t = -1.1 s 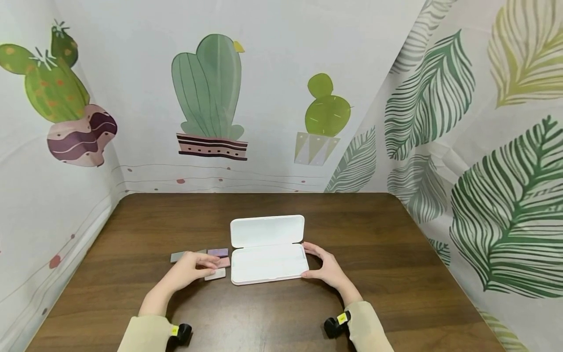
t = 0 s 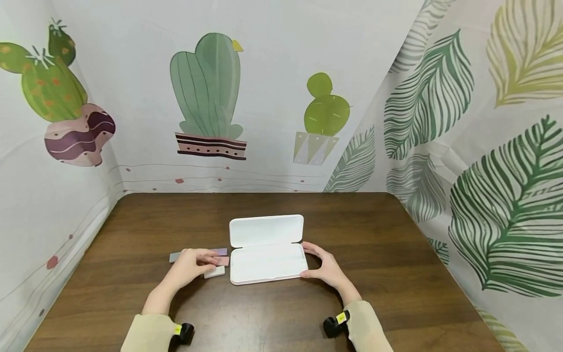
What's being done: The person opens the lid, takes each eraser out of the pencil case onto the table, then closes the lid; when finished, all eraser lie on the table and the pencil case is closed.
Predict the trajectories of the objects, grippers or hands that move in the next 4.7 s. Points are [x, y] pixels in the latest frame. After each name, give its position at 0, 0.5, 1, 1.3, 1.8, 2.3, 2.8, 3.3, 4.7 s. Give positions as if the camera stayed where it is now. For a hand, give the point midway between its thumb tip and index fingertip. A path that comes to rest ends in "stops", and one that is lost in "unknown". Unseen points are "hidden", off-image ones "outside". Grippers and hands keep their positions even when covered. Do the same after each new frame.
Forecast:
white pencil case: [267, 251] [267, 251] [267, 251] [267, 251] [268, 252] [269, 252] [270, 255] [271, 259] [272, 264]
left hand: [218, 261] [218, 246] [224, 229] [232, 223] [234, 228] [236, 229] [238, 233] [238, 239] [242, 260]
right hand: [301, 259] [305, 254] [309, 236] [308, 223] [300, 223] [298, 223] [298, 225] [300, 231] [303, 259]

